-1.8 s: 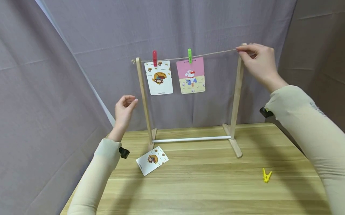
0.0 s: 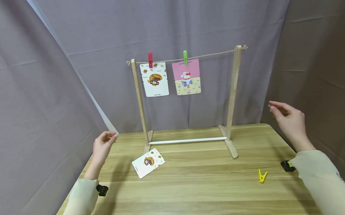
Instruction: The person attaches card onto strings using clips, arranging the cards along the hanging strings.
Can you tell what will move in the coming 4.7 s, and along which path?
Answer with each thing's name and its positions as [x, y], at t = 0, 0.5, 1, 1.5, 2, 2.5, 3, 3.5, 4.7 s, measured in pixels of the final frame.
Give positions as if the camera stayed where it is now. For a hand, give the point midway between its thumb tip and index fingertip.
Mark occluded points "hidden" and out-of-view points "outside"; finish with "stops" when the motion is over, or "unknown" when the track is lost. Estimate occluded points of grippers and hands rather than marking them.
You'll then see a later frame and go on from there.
left hand: [124, 134] [122, 144] [125, 151] [127, 156] [130, 159] [134, 159] [139, 154] [145, 154] [149, 159]
right hand: [275, 105] [274, 125] [275, 137] [272, 142] [270, 152] [266, 159] [264, 162] [264, 163] [265, 171]

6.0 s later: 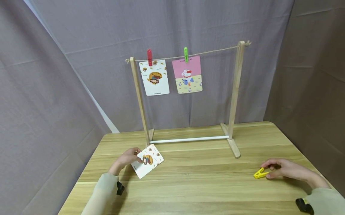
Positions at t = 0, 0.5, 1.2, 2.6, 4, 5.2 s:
white monkey burger card: [147, 161] [147, 160] [151, 157] [173, 148] [197, 139] [214, 121]
yellow clothespin: [261, 174] [261, 171] [261, 169] [260, 167] [262, 167] [262, 164]
left hand: [149, 158] [149, 157] [152, 154] [174, 146] [196, 138] [212, 121]
right hand: [268, 170] [269, 167] [268, 163] [268, 161] stops

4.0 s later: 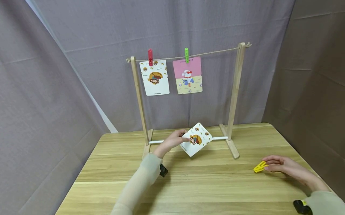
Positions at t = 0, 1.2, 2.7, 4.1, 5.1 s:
white monkey burger card: [196, 140] [214, 121] [224, 90] [222, 71] [222, 72]
yellow clothespin: [260, 167] [260, 165] [260, 160] [265, 163] [269, 149]
left hand: [196, 138] [211, 122] [221, 92] [222, 76] [221, 77]
right hand: [268, 162] [268, 160] [269, 155] [274, 158] [279, 145]

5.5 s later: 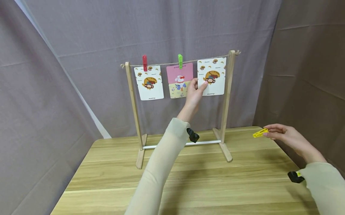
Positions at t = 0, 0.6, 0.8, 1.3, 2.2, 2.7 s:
yellow clothespin: [260, 133] [265, 118] [266, 113] [269, 102] [281, 66] [291, 45]
right hand: [270, 131] [274, 117] [274, 112] [278, 101] [291, 65] [300, 44]

